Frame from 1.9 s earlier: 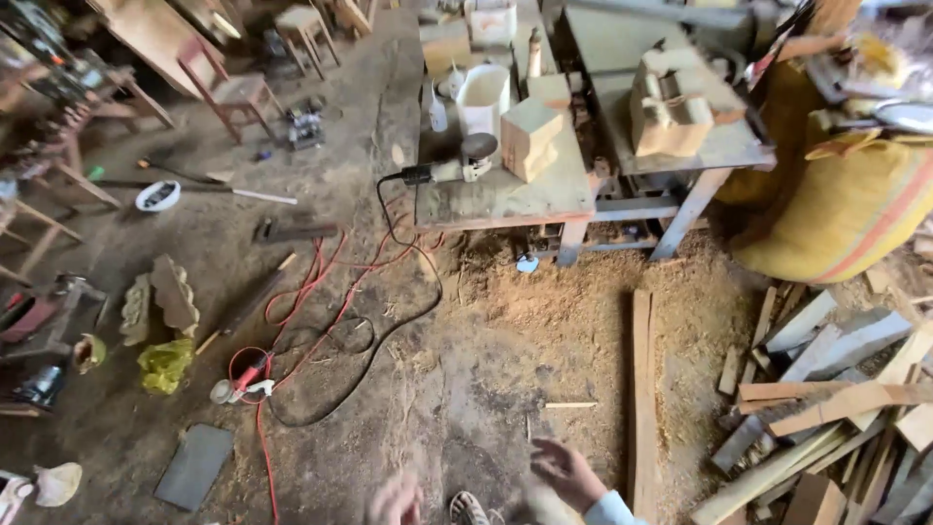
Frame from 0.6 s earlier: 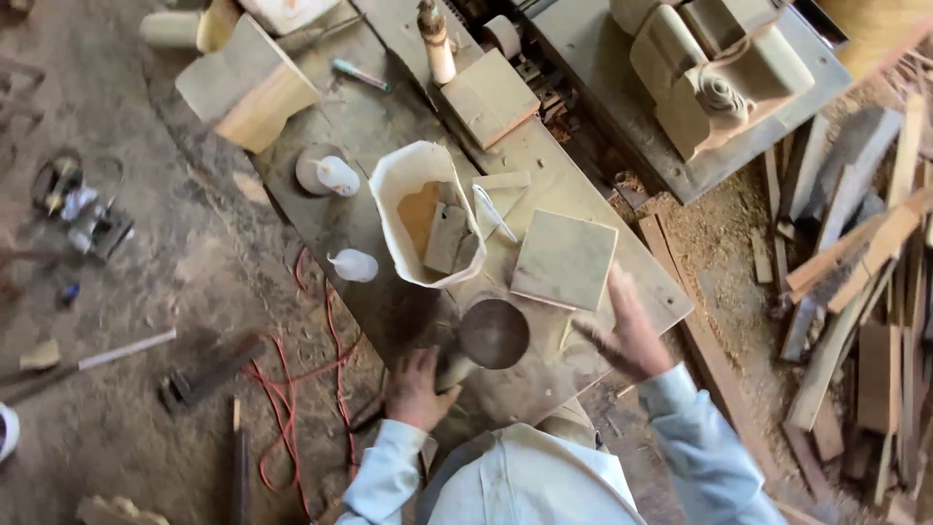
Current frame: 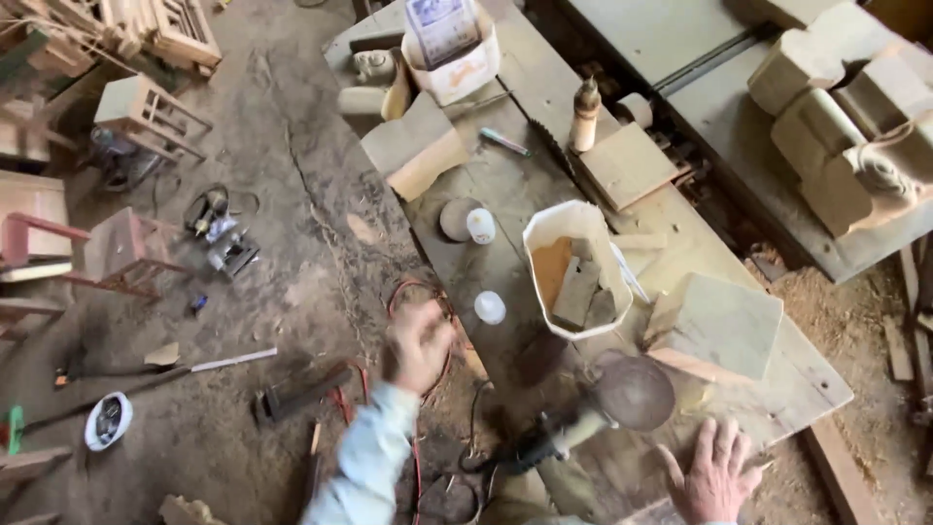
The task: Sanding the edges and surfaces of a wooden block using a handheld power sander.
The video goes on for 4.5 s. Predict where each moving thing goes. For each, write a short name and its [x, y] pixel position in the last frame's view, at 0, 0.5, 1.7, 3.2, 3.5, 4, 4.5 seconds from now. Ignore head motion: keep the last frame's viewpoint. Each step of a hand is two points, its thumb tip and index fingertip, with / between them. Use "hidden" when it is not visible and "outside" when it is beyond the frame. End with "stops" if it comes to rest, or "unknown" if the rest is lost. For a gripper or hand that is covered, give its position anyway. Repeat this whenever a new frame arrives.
curved wooden block: [413, 146] [431, 150] outside [682, 461] stops
handheld power sander with orange disc: [583, 419] [583, 419] [583, 419] outside outside outside outside
left hand: [450, 324]/[442, 303] [440, 169]/[421, 99] outside/[664, 524] outside/[517, 516] outside outside [720, 475]/[733, 431]
right hand: [660, 447]/[712, 418] [659, 467]/[711, 446] outside outside/[731, 496] outside outside outside

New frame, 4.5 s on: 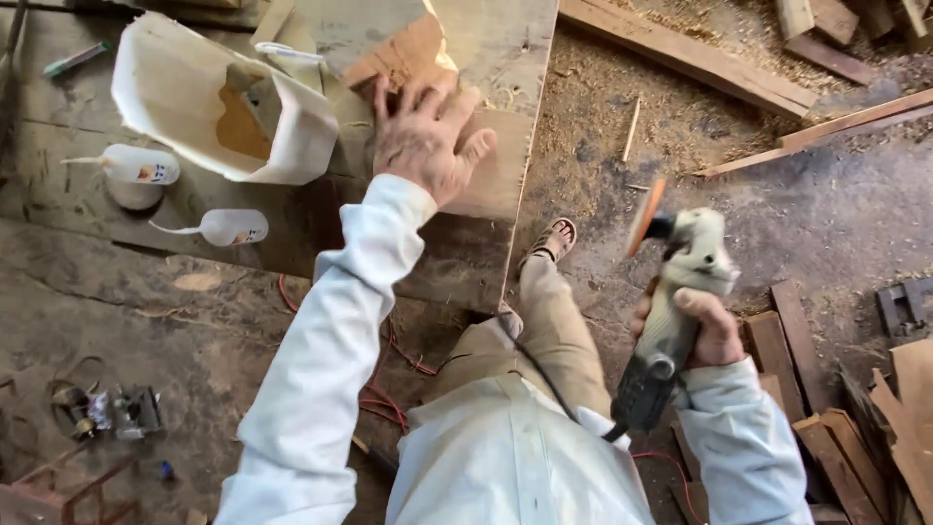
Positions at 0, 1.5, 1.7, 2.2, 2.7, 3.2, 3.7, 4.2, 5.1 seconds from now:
curved wooden block: [469, 160] [469, 182] stops
handheld power sander with orange disc: [679, 309] [569, 312] [567, 320] [561, 313] [560, 304] [565, 284] [578, 242] [554, 232] [566, 225]
left hand: [497, 136]/[475, 87] [501, 144]/[475, 139] [501, 148]/[474, 141] stops
right hand: [682, 298]/[653, 286] [573, 316]/[547, 302] [571, 322]/[546, 305] [568, 316]/[542, 307] [567, 312]/[542, 302] [568, 288]/[544, 280] [578, 248]/[551, 241] [558, 249]/[535, 237] [571, 241]/[542, 231]

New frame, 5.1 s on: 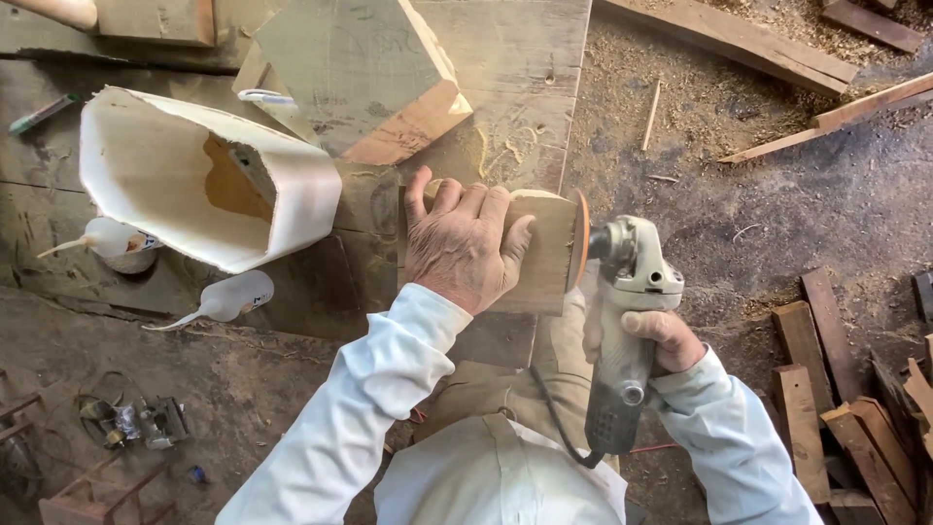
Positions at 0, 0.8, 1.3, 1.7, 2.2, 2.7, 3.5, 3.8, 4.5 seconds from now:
curved wooden block: [496, 248] [502, 245] [500, 247] [496, 245] [493, 245] [517, 247] [539, 240] stops
handheld power sander with orange disc: [627, 324] [615, 328] [623, 320] [629, 319] [620, 339] [640, 372] [631, 373] [637, 353] [648, 331]
left hand: [533, 220]/[500, 210] [524, 221]/[498, 204] [529, 219]/[499, 205] [529, 216]/[497, 204] [528, 217]/[494, 206] [548, 216]/[516, 207] [569, 209]/[542, 196] stops
right hand: [625, 323]/[587, 302] [597, 323]/[587, 306] [609, 311]/[588, 302] [622, 326]/[592, 318] [601, 333]/[583, 331] [632, 362]/[607, 352] [622, 359]/[604, 354] [627, 344]/[607, 338] [641, 331]/[608, 316]

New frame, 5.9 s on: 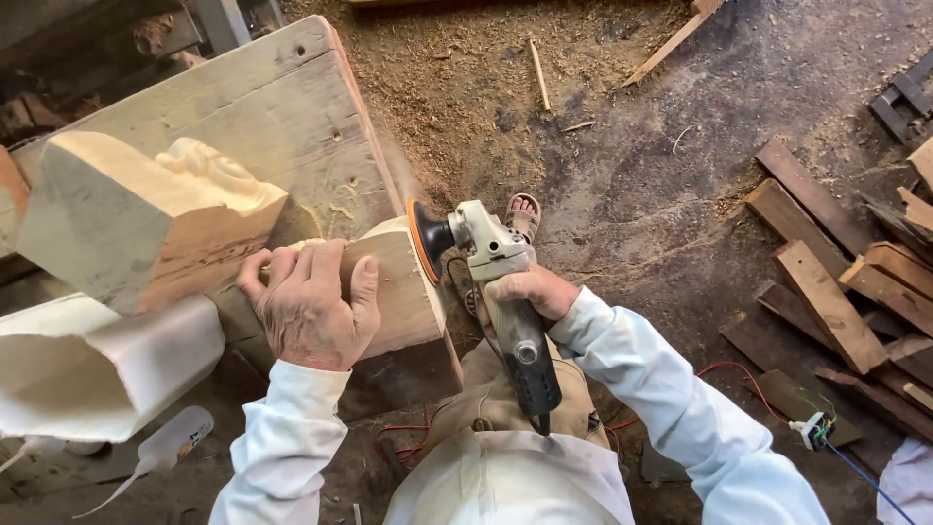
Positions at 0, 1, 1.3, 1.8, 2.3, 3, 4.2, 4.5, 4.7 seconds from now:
curved wooden block: [372, 292] [350, 296] [350, 298] [348, 302] [353, 295] [349, 297] [356, 347] [355, 334] [348, 321]
handheld power sander with orange disc: [507, 303] [521, 332] [522, 347] [519, 362] [499, 310] [521, 340] [639, 332] [626, 341] [607, 350]
left hand: [370, 266]/[344, 252] [360, 261]/[337, 262] [359, 261]/[335, 266] [356, 255]/[333, 269] [365, 259]/[337, 260] [357, 256]/[332, 260] [350, 351]/[352, 287] [369, 389]/[328, 288] [322, 364]/[337, 272]
right hand: [491, 302]/[483, 305] [501, 335]/[485, 330] [508, 354]/[485, 345] [511, 365]/[495, 364] [493, 318]/[471, 315] [508, 340]/[493, 335] [635, 315]/[611, 317] [619, 327]/[596, 329] [596, 339]/[579, 341]

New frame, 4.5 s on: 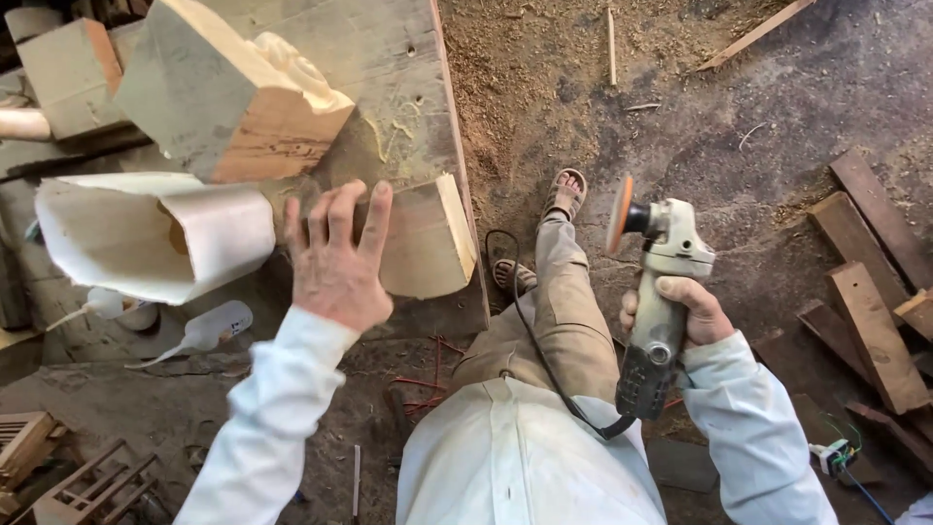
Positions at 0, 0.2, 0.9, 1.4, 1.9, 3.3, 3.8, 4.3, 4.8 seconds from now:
curved wooden block: [401, 241] [395, 230] [418, 254] stops
handheld power sander with orange disc: [663, 300] [643, 304] [582, 302] [556, 325] [542, 309] [547, 316] [556, 315] [551, 276] [546, 285]
left hand: [403, 301]/[385, 186] [364, 269]/[394, 176] [389, 231]/[395, 195] [396, 233]/[388, 219] [398, 240]/[391, 222] [395, 239]/[391, 220] [390, 241]/[391, 216] [385, 241]/[392, 216] [382, 243]/[391, 215]
right hand: [659, 285]/[634, 286] [635, 291]/[616, 292] [569, 296]/[558, 289] [547, 316]/[528, 314] [536, 304]/[515, 302] [542, 321]/[518, 311] [542, 316]/[529, 314] [533, 272]/[525, 265] [527, 281]/[522, 274]

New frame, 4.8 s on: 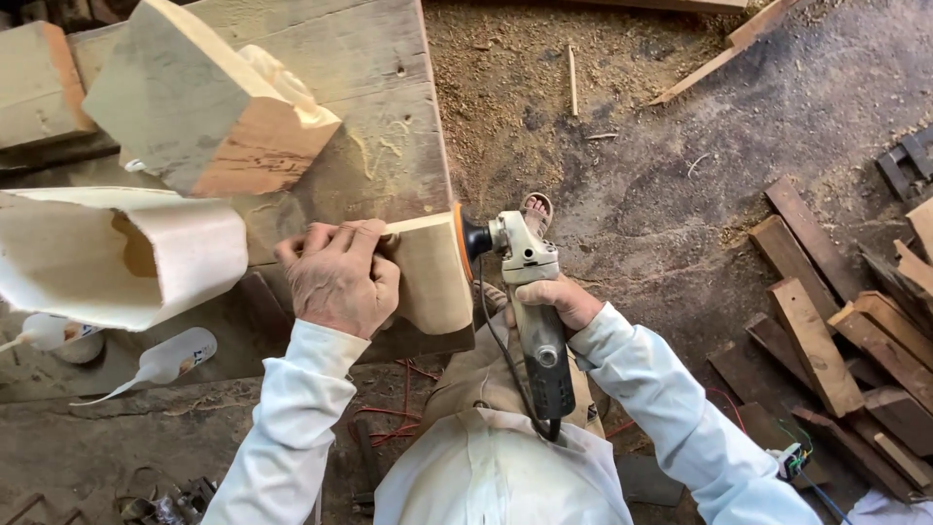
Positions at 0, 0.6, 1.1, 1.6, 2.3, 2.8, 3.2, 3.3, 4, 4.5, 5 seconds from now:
handheld power sander with orange disc: [535, 303] [544, 332] [542, 323] [537, 308] [540, 316] [544, 339] [540, 327] [541, 318] [543, 336] [566, 328] [539, 334]
right hand: [517, 299]/[510, 293] [522, 333]/[516, 336] [521, 323]/[515, 327] [517, 301]/[513, 300] [517, 308]/[510, 302] [525, 327]/[518, 325] [520, 324]/[512, 325] [521, 314]/[513, 313] [530, 326]/[523, 328] [545, 316]/[542, 309] [517, 330]/[515, 318]

